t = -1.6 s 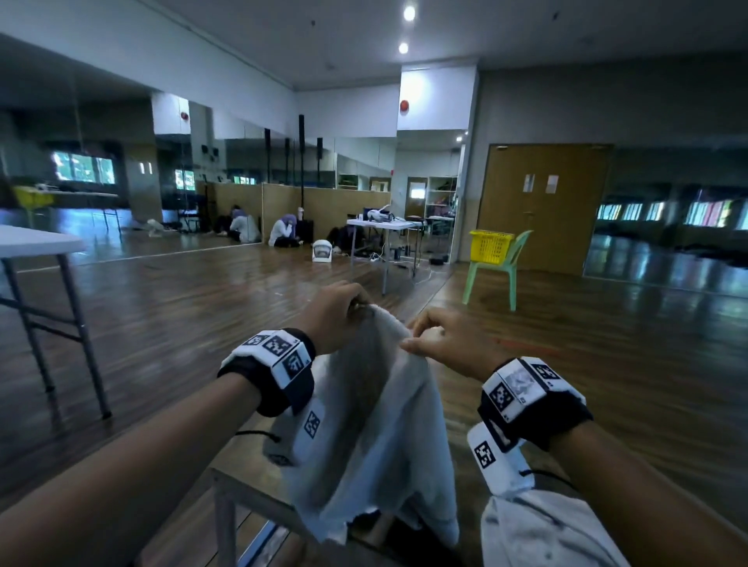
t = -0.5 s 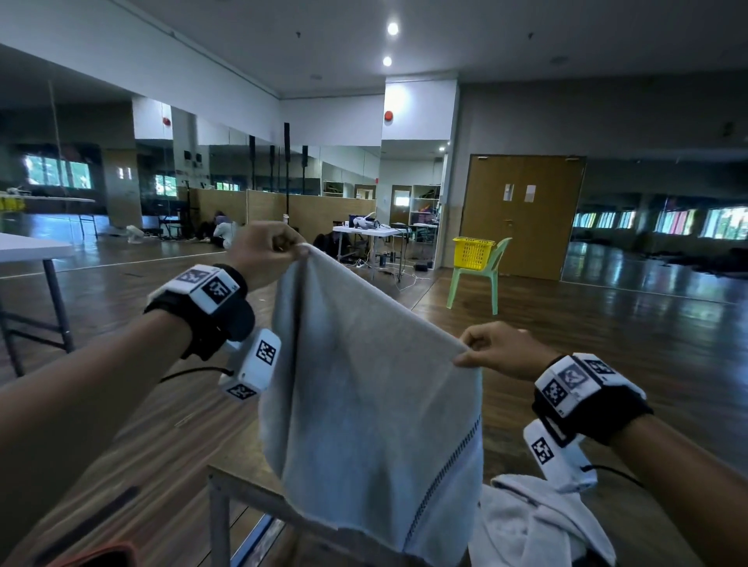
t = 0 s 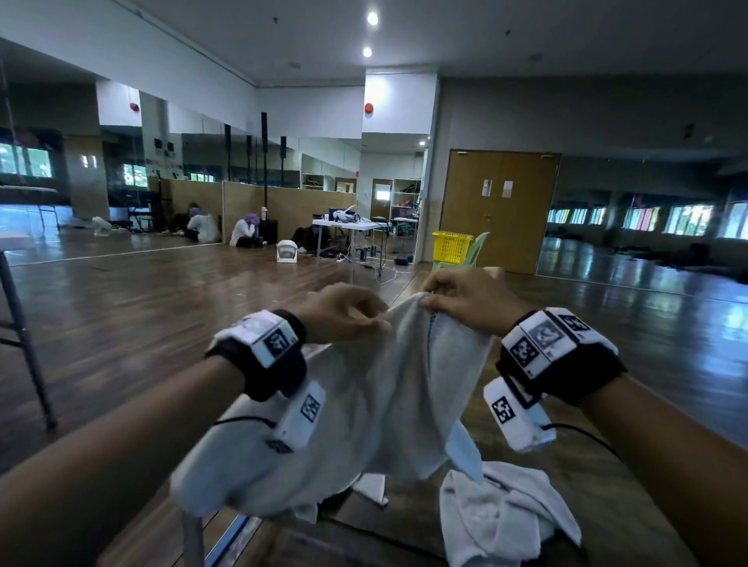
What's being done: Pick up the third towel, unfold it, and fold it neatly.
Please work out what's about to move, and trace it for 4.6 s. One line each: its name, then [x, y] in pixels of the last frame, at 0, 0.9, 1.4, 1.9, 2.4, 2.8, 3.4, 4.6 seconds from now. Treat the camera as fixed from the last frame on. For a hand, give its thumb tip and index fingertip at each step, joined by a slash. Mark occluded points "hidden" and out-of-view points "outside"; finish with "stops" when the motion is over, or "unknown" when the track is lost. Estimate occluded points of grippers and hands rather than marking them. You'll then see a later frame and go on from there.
white towel with checkered stripe: [362, 409] [488, 431] [460, 435] [462, 441] [456, 436] [501, 446] [468, 405] [432, 388]
left hand: [388, 328]/[387, 318] [484, 335]/[482, 331] [465, 320]/[460, 335] [453, 284]/[449, 297] [391, 232]/[392, 233] [361, 157]/[358, 167] [344, 235]/[346, 230] [342, 277]/[339, 282]
right hand: [415, 299]/[414, 300] [500, 291]/[500, 298] [505, 357]/[506, 359] [487, 328]/[489, 332] [611, 333]/[602, 333] [726, 218]/[730, 218] [615, 255]/[620, 257] [546, 290]/[542, 286]

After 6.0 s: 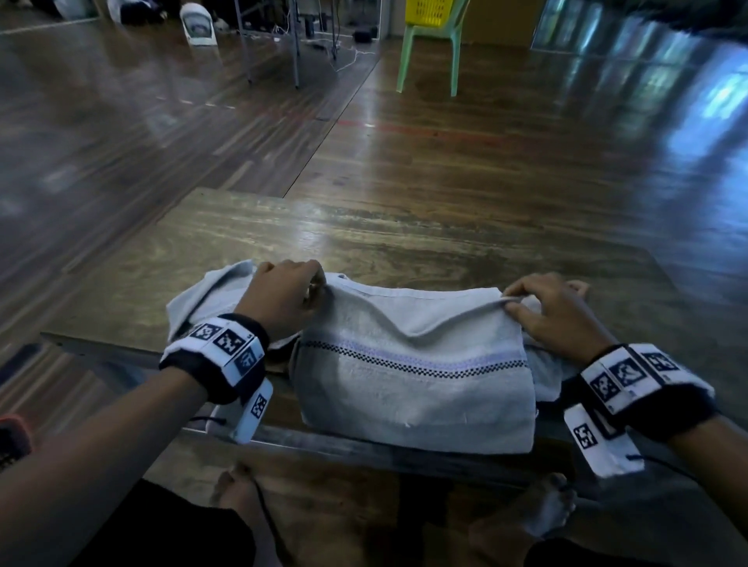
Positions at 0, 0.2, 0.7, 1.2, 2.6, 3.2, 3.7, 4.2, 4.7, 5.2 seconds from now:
white towel with checkered stripe: [415, 372] [418, 361] [419, 366] [418, 360] [457, 355] [554, 444] outside [476, 310] [457, 369] [431, 371]
left hand: [320, 291]/[321, 285] [327, 274]/[328, 273] [329, 277]/[325, 280] [322, 276]/[326, 274] [259, 175]/[241, 164] [234, 183]/[254, 110] [191, 347]/[181, 285] [236, 61]/[246, 66] [275, 354]/[275, 351] [320, 324]/[325, 323]
right hand: [507, 303]/[502, 300] [492, 281]/[490, 286] [481, 298]/[479, 300] [484, 291]/[487, 293] outside outside outside outside [661, 390]/[660, 391] [549, 339]/[542, 336]

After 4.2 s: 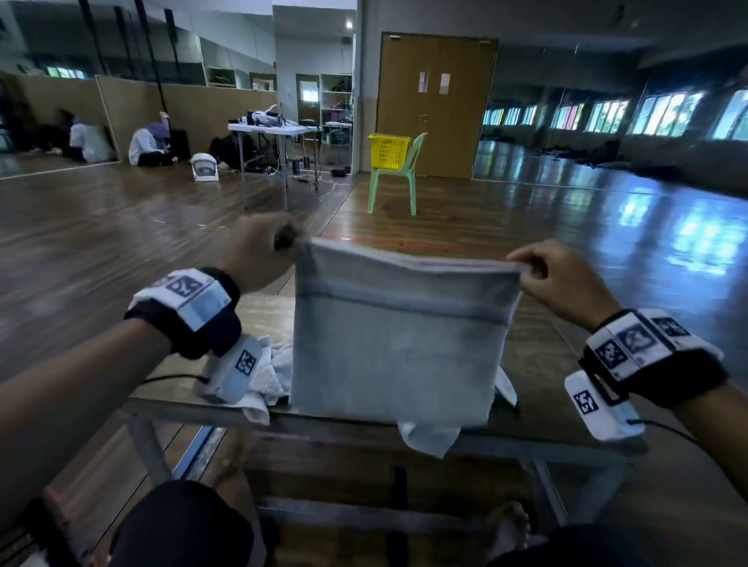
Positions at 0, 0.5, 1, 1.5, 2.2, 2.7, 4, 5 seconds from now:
white towel with checkered stripe: [400, 336] [398, 372] [393, 399] [395, 397] [392, 392] [391, 394] [383, 379] [391, 373]
left hand: [300, 242]/[303, 244] [302, 373]/[304, 366] [319, 373]/[323, 373] [324, 364]/[325, 367] [316, 369]/[318, 369] [313, 370]/[319, 366] [297, 356]/[300, 351] [312, 397]/[314, 391]
right hand: [527, 273]/[510, 260] [505, 379]/[495, 374] [465, 372]/[460, 370] [453, 358]/[450, 358] [462, 358]/[457, 356] [447, 355]/[443, 360] [469, 364]/[464, 344] [474, 400]/[468, 394]

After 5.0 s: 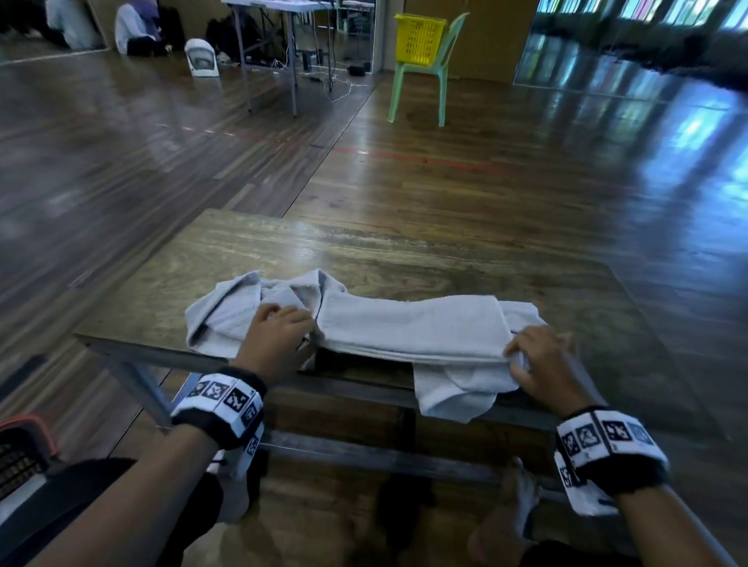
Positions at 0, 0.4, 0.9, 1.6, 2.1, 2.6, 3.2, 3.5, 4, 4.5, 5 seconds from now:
white towel with checkered stripe: [413, 327] [412, 334] [412, 330] [414, 334] [397, 336] [414, 335] [350, 308] [384, 316] [388, 318] [393, 323] [393, 323]
left hand: [312, 350]/[314, 344] [344, 372]/[336, 360] [373, 363]/[384, 360] [339, 372]/[341, 367] [315, 354]/[309, 352] [328, 347]/[309, 365] [278, 281]/[266, 280] [337, 320]/[332, 308] [412, 365]/[409, 346] [425, 370]/[427, 356] [428, 346]/[427, 340]
right hand: [515, 366]/[510, 360] [496, 373]/[494, 362] [452, 360]/[449, 358] [487, 377]/[486, 372] [428, 315]/[431, 318] [334, 304]/[333, 293] [343, 233]/[341, 229] [386, 266]/[380, 267] [427, 283]/[424, 283] [429, 293]/[429, 296] [437, 284]/[438, 292]

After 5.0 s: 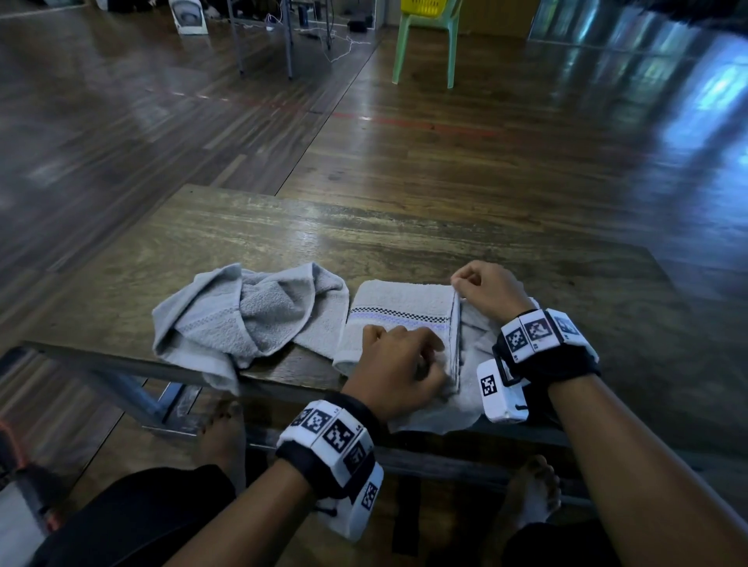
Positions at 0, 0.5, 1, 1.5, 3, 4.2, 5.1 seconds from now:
white towel with checkered stripe: [400, 327] [408, 336] [392, 321] [368, 312] [395, 371] [401, 368] [408, 364]
left hand: [444, 362]/[442, 351] [405, 303]/[402, 292] [398, 289]/[396, 250] [352, 283]/[352, 273] [349, 314]/[343, 316] [376, 308]/[378, 307] [399, 349]/[391, 311]
right hand: [452, 278]/[454, 287] [436, 298]/[456, 316] [415, 277]/[414, 261] [412, 327]/[415, 313] [424, 317]/[428, 313] [443, 310]/[447, 312] [409, 350]/[430, 316]

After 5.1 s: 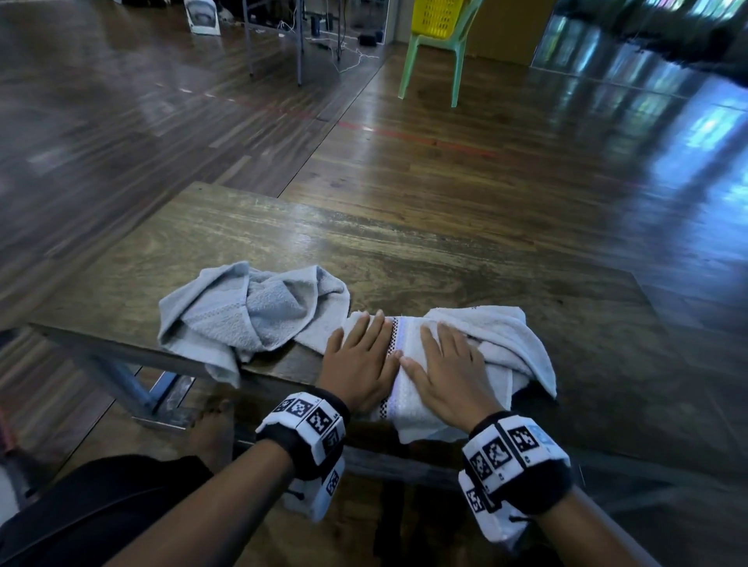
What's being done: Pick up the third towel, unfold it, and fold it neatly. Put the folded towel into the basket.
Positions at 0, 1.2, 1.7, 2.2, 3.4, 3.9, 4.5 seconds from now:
white towel with checkered stripe: [403, 368] [397, 368] [397, 375] [393, 535] outside outside outside
left hand: [396, 353]/[389, 317] [359, 350]/[335, 362] [366, 345]/[354, 347] [333, 486]/[346, 477] outside outside outside
right hand: [406, 355]/[426, 324] [429, 350]/[444, 372] [443, 361]/[439, 356] [472, 514]/[450, 493] outside outside outside

